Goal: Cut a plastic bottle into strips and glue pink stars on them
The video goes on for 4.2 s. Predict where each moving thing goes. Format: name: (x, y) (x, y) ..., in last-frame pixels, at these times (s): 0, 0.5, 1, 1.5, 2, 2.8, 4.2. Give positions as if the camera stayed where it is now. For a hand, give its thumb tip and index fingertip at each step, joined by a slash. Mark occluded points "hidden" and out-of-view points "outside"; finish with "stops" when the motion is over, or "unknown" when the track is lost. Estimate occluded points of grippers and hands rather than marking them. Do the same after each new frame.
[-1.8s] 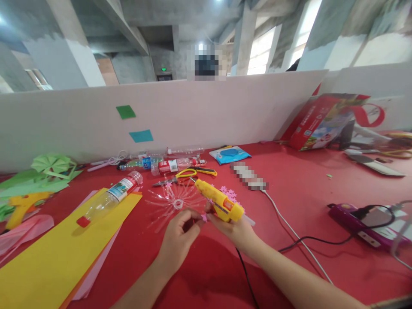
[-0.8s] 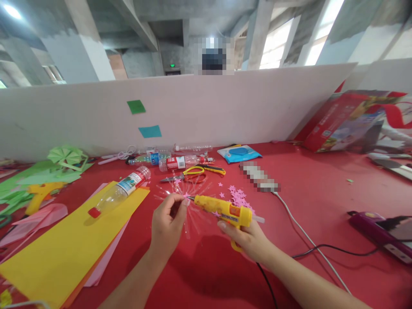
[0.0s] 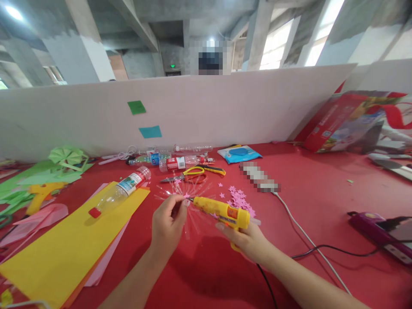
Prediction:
yellow hot glue gun: (223, 213) (236, 196) (206, 190) (214, 193) (212, 165) (204, 190) (201, 193)
small pink star: (187, 199) (187, 197) (193, 207) (199, 209) (196, 203) (192, 195) (191, 200)
left hand: (186, 202)/(187, 204) (187, 199)/(186, 204) (193, 210)/(187, 214) (196, 209)/(194, 215) (186, 198)/(187, 195) (191, 202)/(194, 200) (191, 201)/(192, 202)
right hand: (215, 223)/(210, 223) (222, 208)/(223, 205) (200, 205)/(198, 200) (205, 204)/(205, 203) (202, 178)/(204, 179) (197, 195)/(197, 198) (195, 199)/(197, 202)

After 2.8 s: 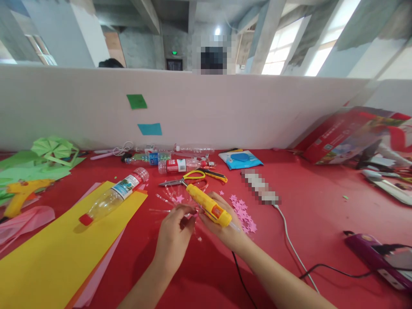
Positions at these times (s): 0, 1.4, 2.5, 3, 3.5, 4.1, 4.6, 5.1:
yellow hot glue gun: (209, 205) (206, 208) (240, 200) (240, 200) (242, 199) (254, 189) (263, 188) (260, 187)
small pink star: (197, 210) (195, 215) (190, 212) (187, 209) (170, 210) stops
left hand: (194, 216)/(197, 213) (195, 216)/(195, 216) (191, 211)/(189, 218) (184, 210)/(184, 207) (169, 202)/(167, 202) (216, 248)/(220, 247) (232, 239)/(231, 240) (238, 233)/(241, 233)
right hand: (202, 211)/(202, 214) (199, 214)/(201, 218) (227, 205)/(227, 205) (228, 206)/(229, 204) (229, 204)/(230, 203) (241, 195)/(240, 193) (248, 191)/(247, 193) (246, 193)/(246, 194)

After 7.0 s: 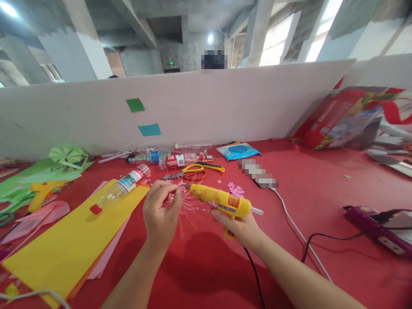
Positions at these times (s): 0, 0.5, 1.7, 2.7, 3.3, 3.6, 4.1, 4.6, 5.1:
yellow hot glue gun: (222, 202) (222, 203) (227, 199) (231, 180) (234, 181) (230, 180) (199, 170) (194, 180) (196, 182)
small pink star: (180, 185) (181, 183) (208, 208) (212, 188) (214, 188) (212, 189) (185, 181) (183, 190) (185, 192)
left hand: (178, 190)/(181, 192) (178, 189)/(181, 192) (201, 210)/(201, 214) (174, 190)/(169, 178) (182, 185)/(185, 177) (175, 183)/(177, 172) (178, 190)/(179, 188) (180, 192)/(183, 192) (185, 197)/(187, 194)
right hand: (211, 210)/(217, 215) (211, 213)/(221, 217) (212, 204)/(209, 205) (216, 187)/(218, 191) (219, 186)/(221, 191) (216, 187)/(219, 192) (190, 180)/(193, 181) (188, 188)/(191, 191) (191, 190)/(192, 192)

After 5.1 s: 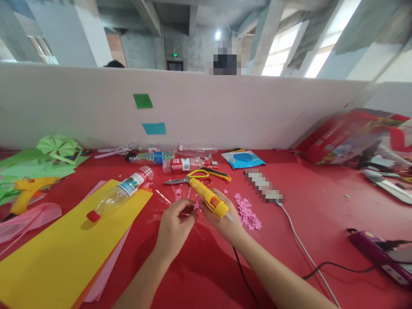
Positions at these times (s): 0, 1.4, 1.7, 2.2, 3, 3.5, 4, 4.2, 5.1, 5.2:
yellow hot glue gun: (209, 197) (208, 199) (207, 201) (208, 198) (209, 199) (218, 192) (236, 180) (228, 182) (236, 201) (242, 199)
left hand: (196, 211)/(198, 208) (196, 207)/(196, 213) (195, 207)/(195, 215) (190, 205)/(193, 207) (194, 206)/(195, 213) (190, 204)/(189, 208) (174, 196)/(170, 201) (166, 193)/(165, 194) (181, 201)/(179, 193) (184, 197)/(184, 192)
right hand: (202, 205)/(205, 207) (201, 207)/(205, 212) (201, 209)/(203, 214) (200, 207)/(202, 209) (201, 208)/(206, 213) (208, 199)/(209, 201) (223, 187)/(223, 187) (217, 189)/(218, 190) (224, 210)/(221, 208) (231, 207)/(227, 206)

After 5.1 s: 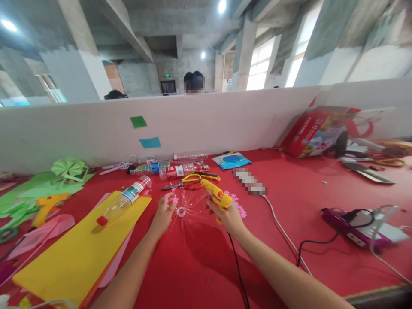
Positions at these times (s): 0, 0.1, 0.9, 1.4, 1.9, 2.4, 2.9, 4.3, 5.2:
yellow hot glue gun: (217, 193) (221, 191) (219, 184) (223, 184) (221, 186) (222, 185) (244, 173) (232, 179) (224, 199)
clear bottle top cut into radiating strips: (182, 212) (184, 212) (189, 207) (189, 208) (186, 209) stops
small pink star: hidden hidden hidden hidden hidden hidden hidden (217, 195) (185, 195)
left hand: (175, 201)/(174, 195) (178, 198)/(179, 193) (168, 192)/(163, 183) (187, 219)/(190, 219) (166, 216)/(169, 219) (163, 211)/(166, 209) (206, 214)/(208, 214) (217, 195)/(215, 196) (184, 197)/(183, 198)
right hand: (207, 201)/(207, 201) (212, 197)/(211, 198) (211, 191)/(209, 189) (215, 191)/(215, 192) (214, 193)/(214, 193) (213, 191)/(215, 193) (233, 176)/(232, 182) (220, 188)/(221, 190) (216, 208)/(214, 210)

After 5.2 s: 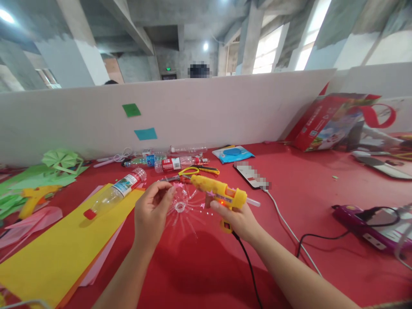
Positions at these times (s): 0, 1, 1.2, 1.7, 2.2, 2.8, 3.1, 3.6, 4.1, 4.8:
yellow hot glue gun: (220, 191) (216, 200) (215, 200) (220, 196) (213, 205) (212, 207) (212, 207) (212, 206) (218, 202) (227, 195)
small pink star: (175, 186) (202, 206) (199, 205) (195, 202) (175, 188) (175, 189) (175, 188) (175, 188) (188, 197) (182, 195)
left hand: (174, 188)/(173, 190) (198, 211)/(201, 208) (195, 208)/(198, 209) (191, 203)/(193, 209) (173, 192)/(175, 194) (173, 193)/(174, 195) (173, 193)/(175, 196) (173, 192)/(175, 194) (186, 200)/(188, 205) (182, 196)/(184, 199)
right hand: (211, 201)/(209, 204) (206, 206)/(206, 210) (207, 206)/(205, 209) (206, 203)/(209, 204) (200, 213)/(207, 219) stops

